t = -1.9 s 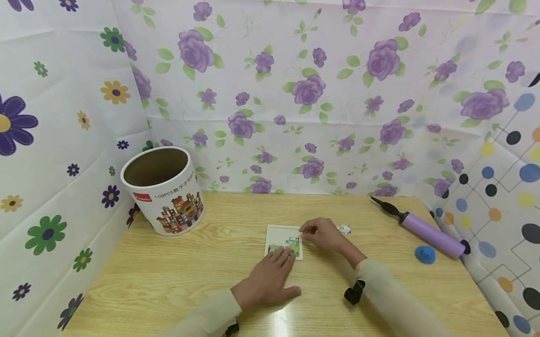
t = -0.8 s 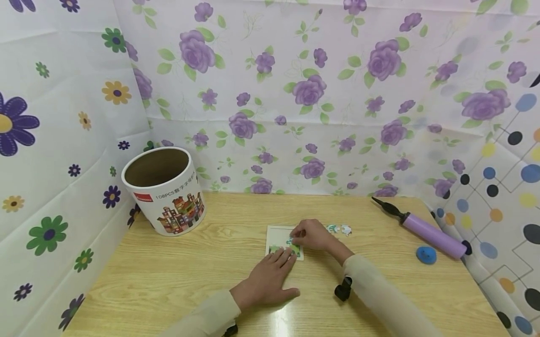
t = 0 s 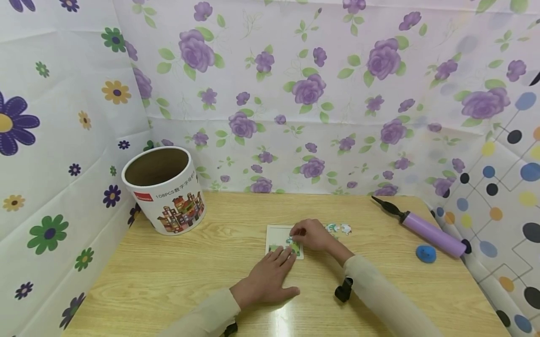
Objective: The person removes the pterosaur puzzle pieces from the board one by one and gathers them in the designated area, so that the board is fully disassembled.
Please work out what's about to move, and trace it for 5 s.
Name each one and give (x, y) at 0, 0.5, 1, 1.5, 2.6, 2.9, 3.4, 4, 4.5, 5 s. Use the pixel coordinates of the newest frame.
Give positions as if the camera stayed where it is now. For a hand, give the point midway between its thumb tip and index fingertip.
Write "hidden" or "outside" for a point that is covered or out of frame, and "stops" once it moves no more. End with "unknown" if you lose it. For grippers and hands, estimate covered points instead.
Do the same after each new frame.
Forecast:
white and teal puzzle piece: (292, 241) (292, 240) (300, 237) (329, 239) (346, 241) stops
right hand: (288, 235) (287, 234) (296, 230) (323, 230) (341, 235) (341, 235) (330, 230) (302, 228) (283, 230) (271, 239)

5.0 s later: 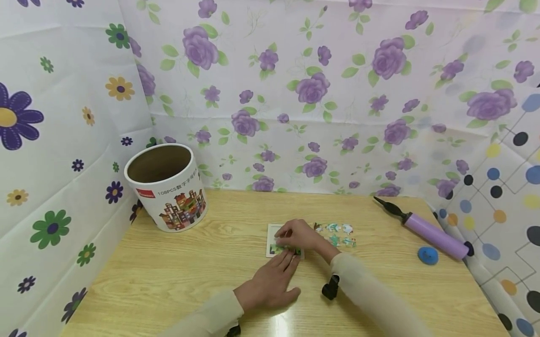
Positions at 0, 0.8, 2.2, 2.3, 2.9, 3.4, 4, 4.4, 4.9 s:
green puzzle piece with dark corner: (275, 249) (275, 248) (310, 244) (313, 246) (320, 255) stops
right hand: (272, 238) (272, 240) (307, 234) (310, 236) (316, 246) (315, 247) (314, 243) (306, 242) (290, 240)

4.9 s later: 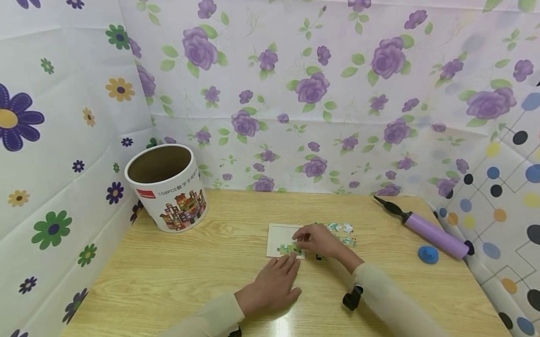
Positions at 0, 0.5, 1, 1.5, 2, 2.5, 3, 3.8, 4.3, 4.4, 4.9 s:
green and yellow puzzle piece: (286, 249) (286, 250) (286, 249) (288, 244) (303, 242) (320, 242) (334, 250) (336, 254) stops
right hand: (291, 240) (279, 242) (279, 244) (283, 236) (299, 233) (315, 236) (328, 241) (330, 248) (329, 248) (329, 248) (311, 240)

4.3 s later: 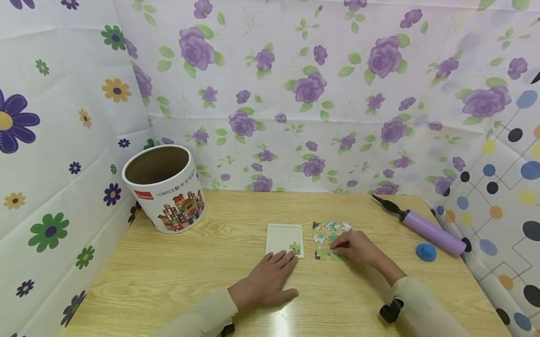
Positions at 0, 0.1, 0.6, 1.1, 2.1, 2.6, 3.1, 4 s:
green corner puzzle piece: (295, 248) (295, 248) (295, 248) (296, 248) (295, 247) (307, 243) (328, 243) (351, 254)
right hand: (328, 247) (327, 246) (310, 239) (293, 240) (292, 239) (304, 233) (323, 236) (345, 242)

